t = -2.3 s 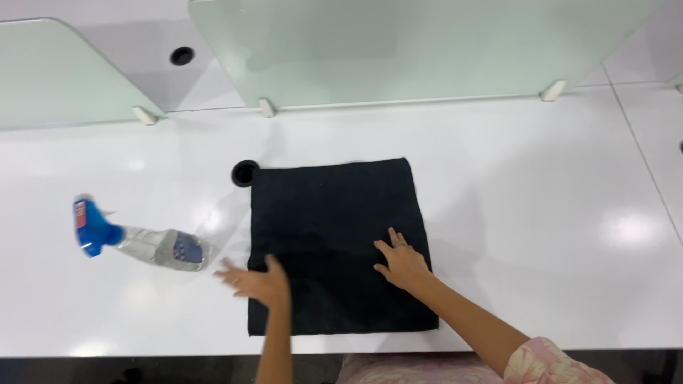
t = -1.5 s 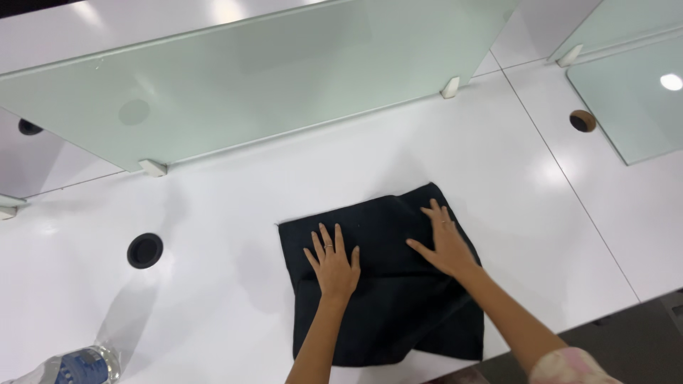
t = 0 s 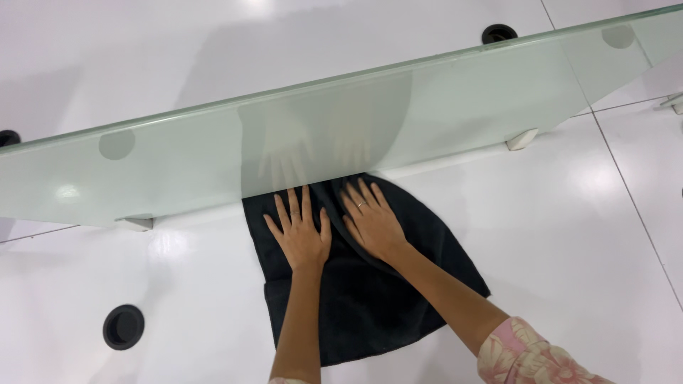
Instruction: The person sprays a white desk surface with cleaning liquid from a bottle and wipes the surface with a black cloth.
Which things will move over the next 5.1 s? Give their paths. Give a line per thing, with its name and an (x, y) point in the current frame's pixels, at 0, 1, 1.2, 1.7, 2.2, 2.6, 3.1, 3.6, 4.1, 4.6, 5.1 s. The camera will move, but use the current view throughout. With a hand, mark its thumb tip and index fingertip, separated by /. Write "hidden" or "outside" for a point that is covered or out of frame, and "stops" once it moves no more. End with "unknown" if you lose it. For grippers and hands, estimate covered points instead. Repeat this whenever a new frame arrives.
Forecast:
black cloth: (357, 265) (401, 271) (397, 283) (375, 317) (389, 374) outside outside outside outside outside (426, 383)
left hand: (323, 210)/(305, 186) (384, 239)/(383, 212) (388, 247)/(392, 220) (371, 280)/(365, 254) (368, 338)/(347, 315) (416, 365)/(393, 339) (441, 375)/(422, 342) outside/(416, 358) (441, 381)/(415, 352) (424, 370)/(398, 341) (393, 338)/(359, 310)
right hand: (345, 219)/(344, 192) (426, 226)/(438, 198) (426, 241)/(448, 216) (387, 272)/(408, 245) (382, 337)/(374, 307) (443, 356)/(436, 322) (466, 360)/(480, 329) (449, 382)/(461, 349) outside/(473, 354) (466, 373)/(471, 333) (424, 343)/(438, 292)

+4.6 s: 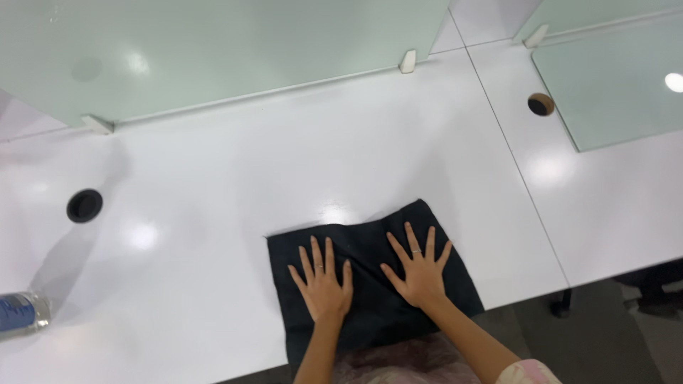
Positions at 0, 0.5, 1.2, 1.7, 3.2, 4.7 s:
black cloth: (371, 286) (346, 271) (327, 168) (333, 145) (366, 241) (231, 245)
left hand: (347, 262)/(326, 237) (322, 234)/(294, 210) (305, 118)/(281, 97) (308, 92)/(293, 72) (361, 209)/(355, 192) (186, 208)/(167, 186)
right hand: (384, 268)/(391, 234) (350, 241)/(367, 199) (331, 122)/(350, 90) (332, 95)/(342, 67) (372, 207)/(380, 179) (244, 235)/(248, 199)

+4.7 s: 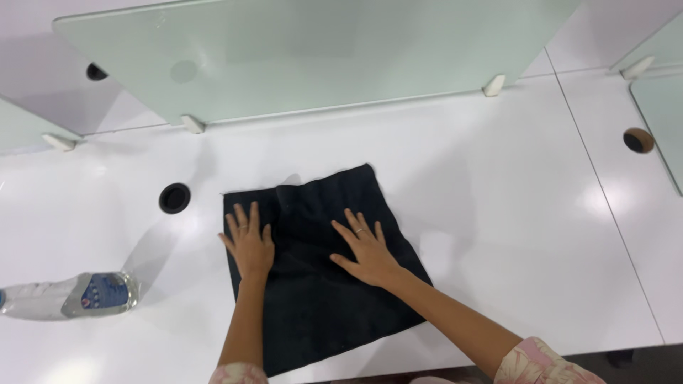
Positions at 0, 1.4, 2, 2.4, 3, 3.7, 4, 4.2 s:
black cloth: (318, 267) (319, 299) (338, 277) (331, 263) (320, 251) stops
clear spray bottle with blue trigger head: (59, 297) (263, 241) (547, 256) (644, 256) (612, 232) (585, 212) (633, 252) (658, 286)
left hand: (269, 225)/(253, 203) (284, 261)/(255, 249) (446, 267)/(409, 226) (444, 249)/(391, 225) (433, 248)/(394, 225) (439, 247)/(405, 227) stops
right hand: (332, 258)/(334, 222) (260, 283)/(277, 197) (537, 228)/(553, 211) (633, 235)/(647, 216) (595, 208)/(602, 189) (560, 173)/(566, 165) (600, 211)/(596, 197) (610, 243)/(603, 229)

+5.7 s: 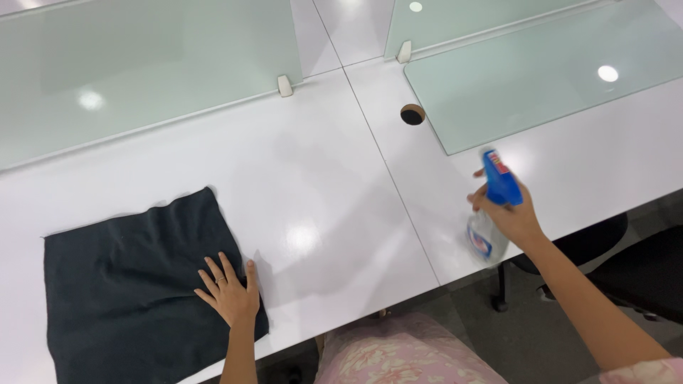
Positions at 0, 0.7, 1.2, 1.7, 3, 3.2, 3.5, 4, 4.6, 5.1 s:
black cloth: (149, 293) (258, 265) (322, 243) (340, 244) (323, 161) (330, 158) (326, 171) (314, 188) (323, 196) (325, 209)
clear spray bottle with blue trigger head: (493, 211) (503, 176) (417, 161) stops
left hand: (251, 264)/(220, 254) (349, 234)/(323, 224) (325, 216)/(309, 198) (303, 219)/(277, 201) (280, 114)/(266, 105) (281, 117)/(268, 109) (285, 127)/(278, 118) (278, 157)/(269, 151) (307, 163)/(308, 152) (303, 175)/(297, 165)
right hand: (472, 199)/(476, 179) (482, 155)/(505, 137) (488, 187)/(557, 180) (308, 212)/(321, 179) (294, 115)/(301, 101) (297, 110)/(306, 90) (295, 123)/(300, 102) (288, 158)/(283, 142) (323, 165)/(336, 140) (314, 174)/(328, 152)

